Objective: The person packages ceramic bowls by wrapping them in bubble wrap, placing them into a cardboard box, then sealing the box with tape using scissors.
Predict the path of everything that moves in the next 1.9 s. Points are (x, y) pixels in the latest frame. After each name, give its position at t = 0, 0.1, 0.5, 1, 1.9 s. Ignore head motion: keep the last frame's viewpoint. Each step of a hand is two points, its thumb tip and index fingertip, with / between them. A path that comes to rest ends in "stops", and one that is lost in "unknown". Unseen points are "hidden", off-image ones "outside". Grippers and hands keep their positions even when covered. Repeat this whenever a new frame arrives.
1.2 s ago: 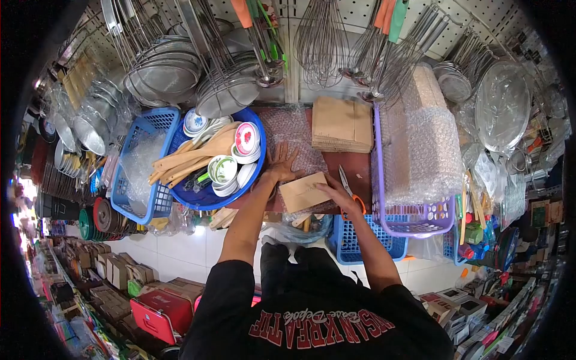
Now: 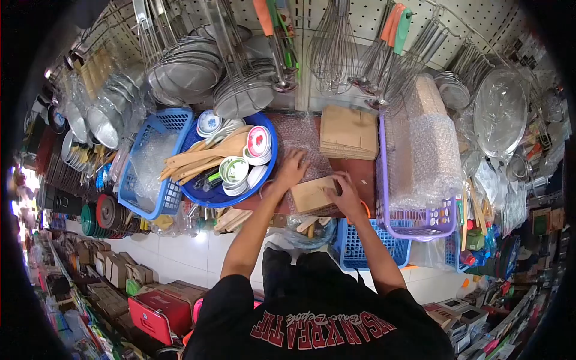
left hand: (310, 164)/(307, 151) (310, 184)/(309, 174) (311, 225)/(307, 203) (307, 216)/(306, 203) (305, 219)/(304, 205)
right hand: (327, 190)/(331, 176) (328, 192)/(330, 181) (330, 214)/(326, 189) (334, 212)/(326, 190) (328, 217)/(320, 190)

